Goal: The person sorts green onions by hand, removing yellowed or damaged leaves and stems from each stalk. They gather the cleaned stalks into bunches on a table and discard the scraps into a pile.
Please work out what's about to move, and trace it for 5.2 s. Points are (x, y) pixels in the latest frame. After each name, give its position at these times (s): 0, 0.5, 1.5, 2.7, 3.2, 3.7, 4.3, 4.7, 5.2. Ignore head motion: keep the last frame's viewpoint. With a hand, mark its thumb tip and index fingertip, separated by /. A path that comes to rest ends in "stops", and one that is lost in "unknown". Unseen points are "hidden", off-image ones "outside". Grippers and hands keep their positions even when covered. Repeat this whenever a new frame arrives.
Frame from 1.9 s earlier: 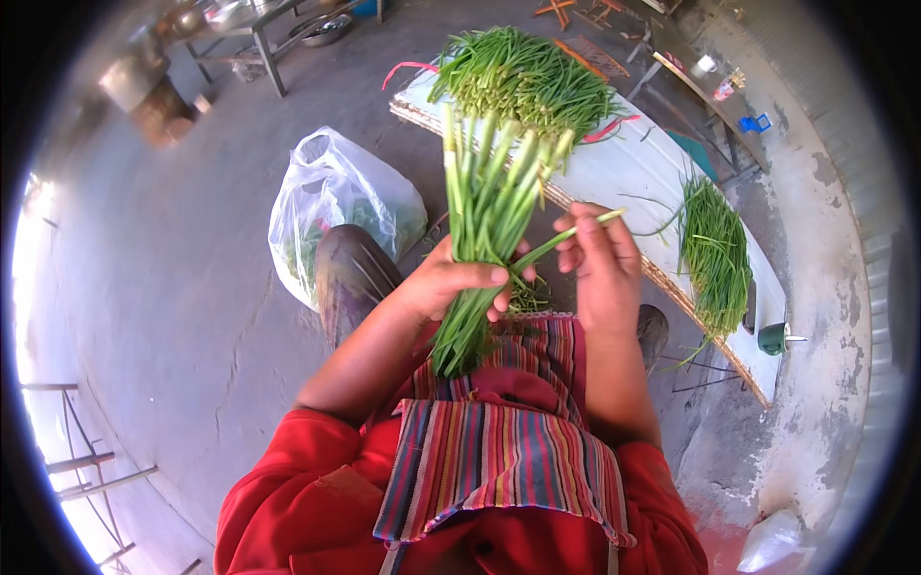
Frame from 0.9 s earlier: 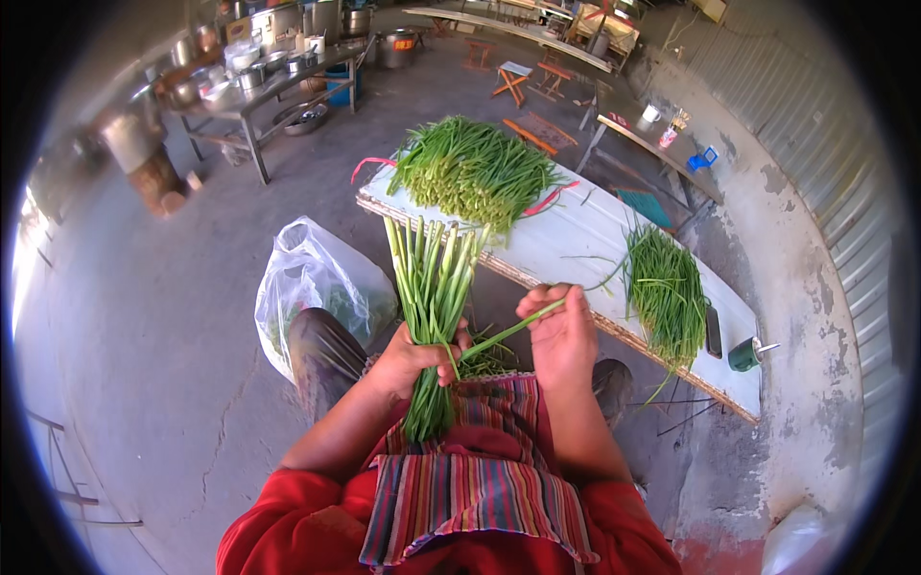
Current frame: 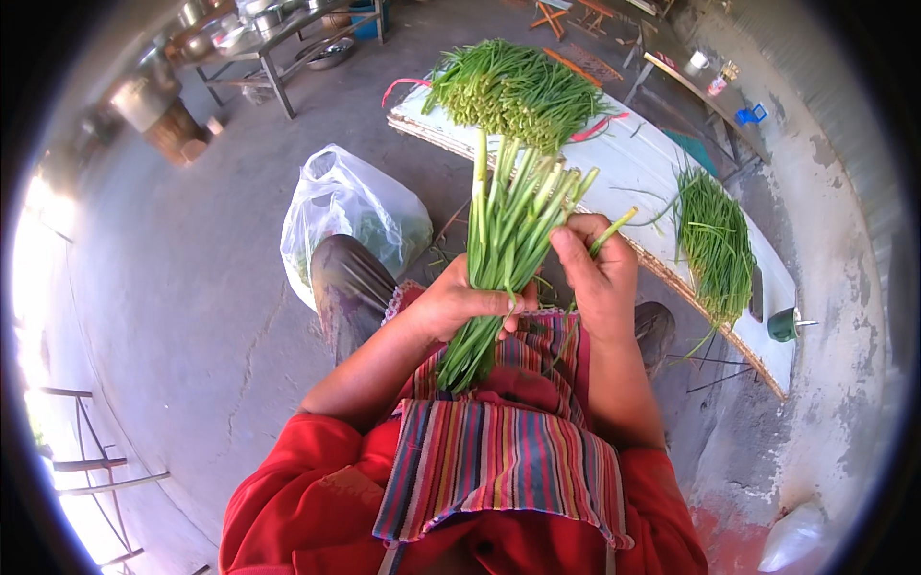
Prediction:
bunch of green onions: (497, 262) (477, 257) (495, 259) (423, 234) (355, 194) (521, 242) (489, 236) (477, 239) (431, 235)
gathered bunch of green onions: (597, 247) (645, 253) (577, 270) (618, 260) (609, 253) (581, 236) (568, 248) (559, 230) (596, 262)
left hand: (514, 301)/(533, 267) (497, 286)/(504, 261) (510, 287)/(521, 268) (435, 231)/(455, 211) (381, 187)/(380, 169) (537, 268)/(538, 240) (510, 241)/(519, 235) (494, 230)/(501, 225) (415, 215)/(439, 203)
right hand: (569, 233)/(568, 230) (635, 219)/(631, 210) (567, 203)/(563, 211) (685, 225)/(663, 207) (680, 217)/(667, 183) (621, 195)/(603, 190) (610, 212)/(576, 201) (601, 223)/(584, 206) (655, 215)/(647, 196)

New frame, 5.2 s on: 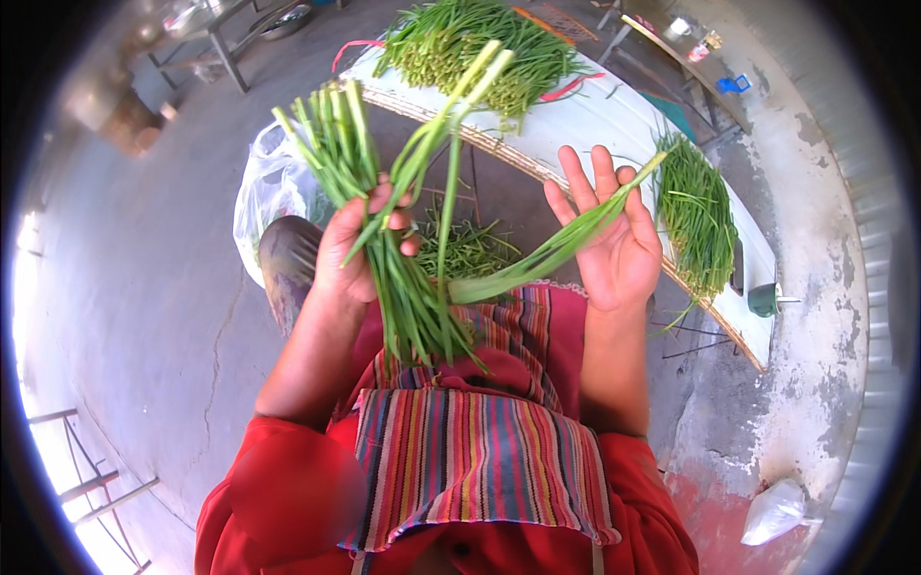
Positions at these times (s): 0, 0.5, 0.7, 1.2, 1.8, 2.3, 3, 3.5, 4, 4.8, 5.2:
bunch of green onions: (374, 218) (379, 222) (393, 221) (410, 217) (411, 200) (413, 222) (394, 216) (361, 213) (421, 224) (428, 225) (437, 232)
gathered bunch of green onions: (568, 241) (580, 245) (574, 239) (534, 192) (550, 223) (546, 247) (544, 245) (535, 249) (516, 250) (536, 258) (521, 256)
left hand: (353, 197)/(382, 179) (376, 196)/(393, 182) (398, 198)/(413, 185) (426, 207)/(438, 194) (401, 182)/(457, 188) (452, 232)/(451, 209) (416, 216)/(419, 195) (373, 201)/(390, 188) (455, 238)/(455, 218) (452, 237)/(458, 221) (459, 246)/(471, 227)
right hand: (638, 188)/(631, 168) (645, 189)/(637, 169) (616, 190)/(600, 165) (595, 142)/(563, 140) (561, 169)/(554, 159) (573, 178)/(565, 172) (578, 181)/(555, 175) (610, 172)/(582, 182) (488, 183)/(489, 190) (555, 181)/(545, 193) (549, 162)/(531, 176)

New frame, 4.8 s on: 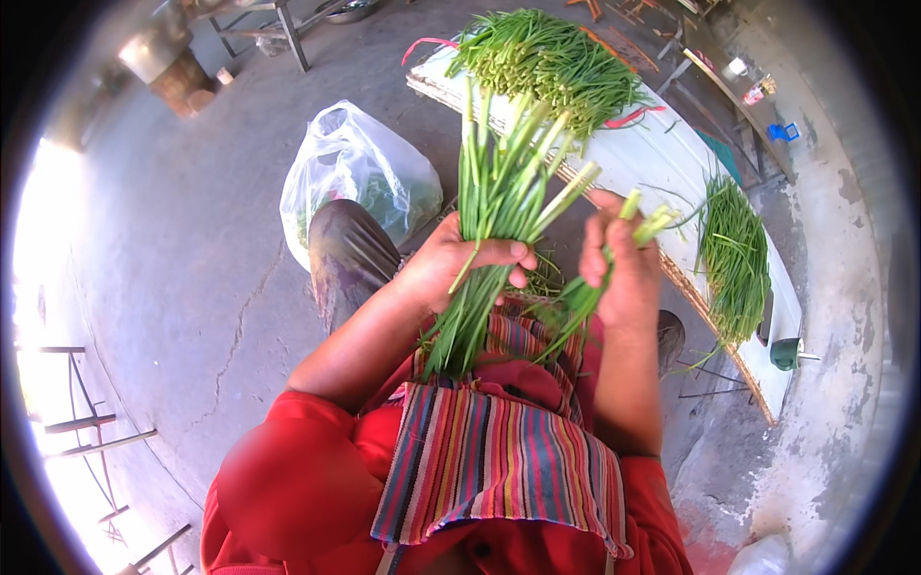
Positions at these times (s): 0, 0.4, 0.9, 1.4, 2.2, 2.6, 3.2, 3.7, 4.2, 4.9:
bunch of green onions: (495, 233) (503, 241) (494, 237) (500, 237) (491, 236) (493, 238) (404, 192) (535, 227) (497, 210) (484, 207)
gathered bunch of green onions: (593, 282) (578, 277) (579, 274) (583, 270) (611, 277) (592, 274) (607, 269) (583, 280) (599, 285) (635, 269)
left hand: (517, 249)/(523, 234) (522, 258)/(535, 242) (518, 256)/(527, 242) (528, 261)/(530, 242) (523, 246)/(526, 243) (517, 241)/(533, 245) (422, 183)/(436, 181) (564, 260)/(569, 241) (524, 237)/(526, 219) (513, 228)/(519, 221)
right hand: (621, 212)/(610, 221) (618, 192)/(598, 202) (571, 209)/(572, 211) (559, 213)/(571, 209) (606, 220)/(599, 230) (618, 195)/(607, 204) (686, 211)/(666, 188) (625, 197)/(603, 189) (600, 236)/(600, 226) (708, 190)/(699, 192)

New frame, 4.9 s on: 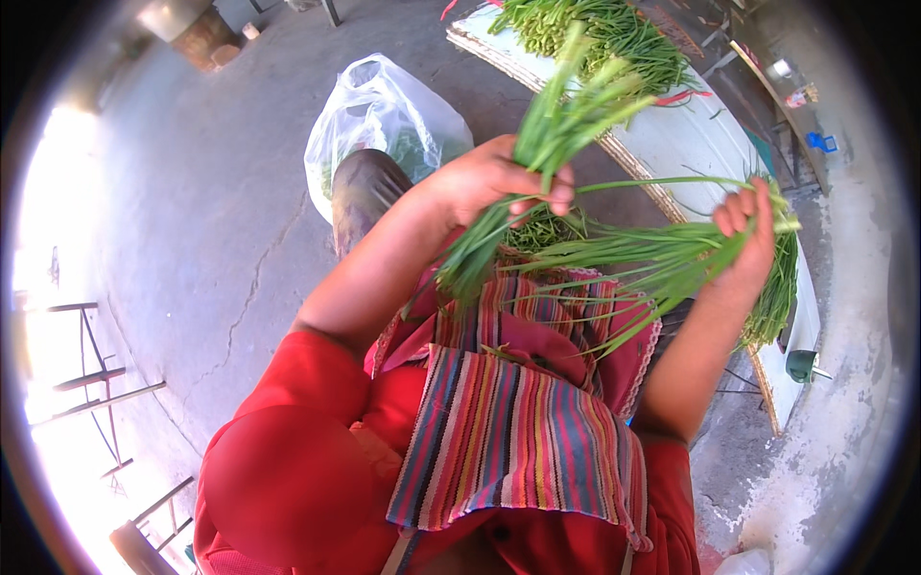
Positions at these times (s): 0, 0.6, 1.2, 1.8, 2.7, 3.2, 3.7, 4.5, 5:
bunch of green onions: (530, 165) (482, 171) (555, 210) (551, 206) (544, 197) (554, 205) (546, 204) (549, 190) (457, 154)
gathered bunch of green onions: (676, 252) (711, 264) (650, 261) (658, 248) (686, 278) (644, 273) (656, 274) (610, 247) (656, 273)
left hand: (560, 190)/(565, 185) (509, 156)/(523, 162) (570, 202)/(608, 223) (570, 234)/(587, 223) (557, 220)/(581, 219) (567, 236)/(589, 235) (562, 236)/(585, 235) (569, 184)/(591, 203) (475, 122)/(492, 133)
right hand: (758, 183)/(749, 183) (732, 210)/(739, 205) (651, 193)/(652, 176) (634, 218)/(649, 194) (684, 226)/(698, 216) (649, 208)/(646, 207) (687, 200)/(682, 208) (702, 188)/(680, 193) (756, 220)/(752, 218)

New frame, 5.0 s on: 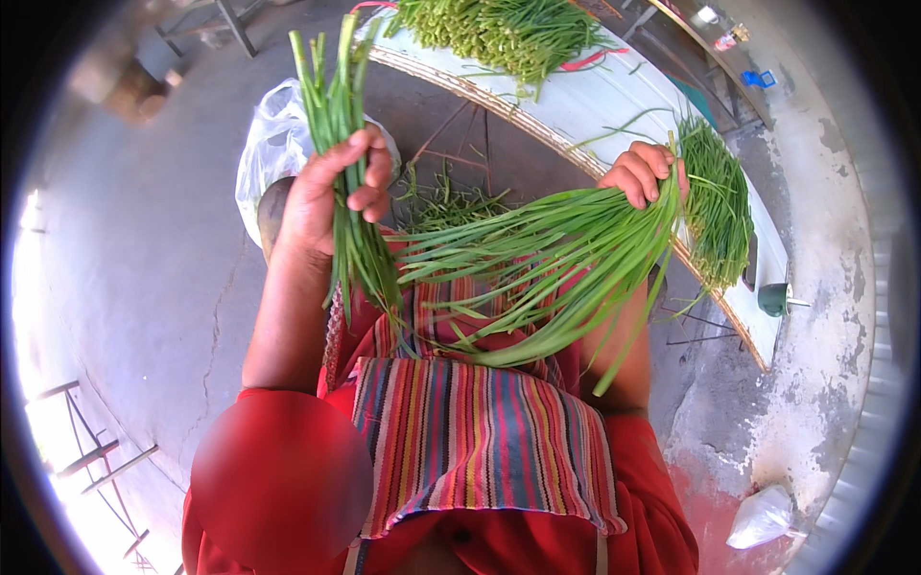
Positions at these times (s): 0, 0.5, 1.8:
bunch of green onions: (347, 170) (306, 166) (449, 199)
gathered bunch of green onions: (583, 241) (603, 231) (584, 155)
left hand: (357, 134)/(379, 140) (325, 136)/(335, 124) (471, 220)/(484, 201)
right hand: (685, 164)/(678, 163) (729, 180)/(719, 179) (728, 145)/(707, 116)

